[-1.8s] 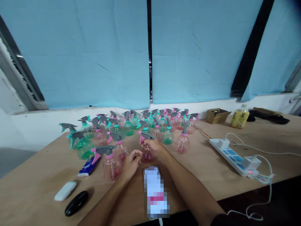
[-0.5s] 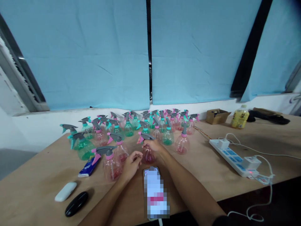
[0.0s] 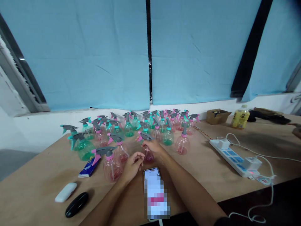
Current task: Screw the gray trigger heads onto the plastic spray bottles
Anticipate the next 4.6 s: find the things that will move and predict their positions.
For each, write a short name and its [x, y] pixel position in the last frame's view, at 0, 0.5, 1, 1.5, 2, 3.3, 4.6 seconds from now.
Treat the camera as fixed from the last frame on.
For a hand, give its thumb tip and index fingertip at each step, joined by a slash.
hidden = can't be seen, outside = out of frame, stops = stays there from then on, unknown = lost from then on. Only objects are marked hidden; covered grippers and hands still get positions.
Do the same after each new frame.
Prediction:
pink spray bottle with gray trigger: [149, 149] [142, 147] [135, 145] [132, 143] stops
green spray bottle with gray trigger: [145, 131] [145, 131] [145, 131] [145, 131] [151, 140] [153, 149] [152, 149]
left hand: [144, 157]/[144, 158] [144, 157]/[146, 158] [145, 158]/[144, 151] [143, 155]/[138, 148] [142, 154]/[138, 148] [144, 156]/[144, 153] [144, 156]/[144, 153]

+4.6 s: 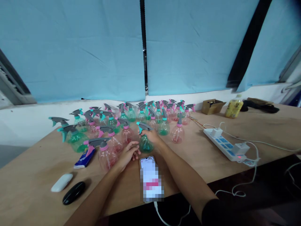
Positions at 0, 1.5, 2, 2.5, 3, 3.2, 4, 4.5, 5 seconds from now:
green spray bottle with gray trigger: [146, 139] [142, 128] [139, 127] stops
pink spray bottle with gray trigger: [153, 124] [153, 124] [153, 124] [153, 124] [153, 123] [152, 124] [152, 132] [151, 138] [150, 138]
right hand: [142, 132]/[136, 129] [143, 134]/[142, 129] [144, 133]/[140, 130] [149, 129]/[148, 118] [151, 128]/[150, 121] [150, 125]/[152, 120] [148, 127]/[147, 121] [144, 132]/[140, 131] [144, 132]/[140, 131]

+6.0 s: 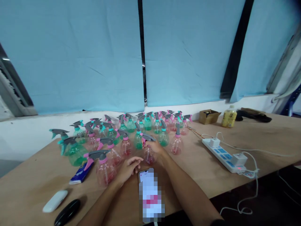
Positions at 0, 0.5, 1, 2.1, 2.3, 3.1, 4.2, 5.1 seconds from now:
pink spray bottle with gray trigger: [150, 151] [150, 151] [150, 149] [153, 137] [152, 137] [149, 133] stops
green spray bottle with gray trigger: [164, 136] [164, 136] [164, 136] [164, 136] [164, 136] [164, 135] [151, 146] [149, 152]
right hand: [145, 145]/[143, 144] [145, 145]/[142, 144] [145, 142]/[142, 139] [151, 137]/[155, 132] [151, 138]/[154, 132] [160, 133]/[169, 126] [148, 138]/[148, 132] [147, 144]/[140, 144]

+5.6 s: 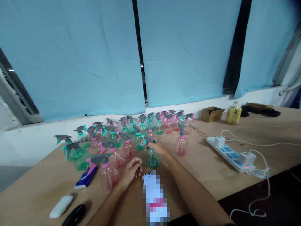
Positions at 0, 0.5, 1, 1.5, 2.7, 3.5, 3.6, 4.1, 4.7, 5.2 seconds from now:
green spray bottle with gray trigger: [153, 153] [152, 153] [151, 152] [151, 152] [151, 152] [159, 144] [160, 143] [163, 136] stops
left hand: [141, 161]/[141, 164] [138, 161]/[137, 164] [133, 157]/[133, 163] [134, 157]/[133, 165] [138, 160]/[137, 164] [141, 161]/[139, 165] stops

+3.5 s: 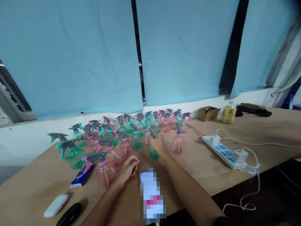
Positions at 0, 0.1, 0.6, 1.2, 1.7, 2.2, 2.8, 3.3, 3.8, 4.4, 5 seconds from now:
green spray bottle with gray trigger: [157, 143] [158, 142] [161, 136] stops
pink spray bottle with gray trigger: [178, 142] [178, 142] [178, 142] [178, 142] [178, 141] [160, 151] [146, 154] stops

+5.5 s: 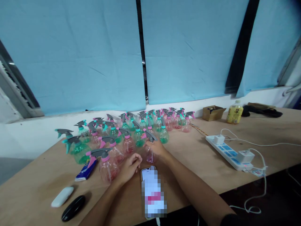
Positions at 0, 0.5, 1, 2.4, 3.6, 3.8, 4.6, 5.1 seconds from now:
pink spray bottle with gray trigger: [150, 149] [178, 138] stops
pink spray bottle with gray trigger: [108, 168] [108, 168] [108, 165] [152, 147] [151, 149] stops
left hand: [141, 158]/[141, 162] [114, 156]/[109, 153] [110, 148]/[105, 142] [139, 151]/[139, 150] [137, 155]/[138, 158] stops
right hand: [146, 142]/[144, 141] [174, 133]/[179, 125] [176, 132]/[183, 127] [145, 140]/[143, 136] [147, 143]/[143, 142] stops

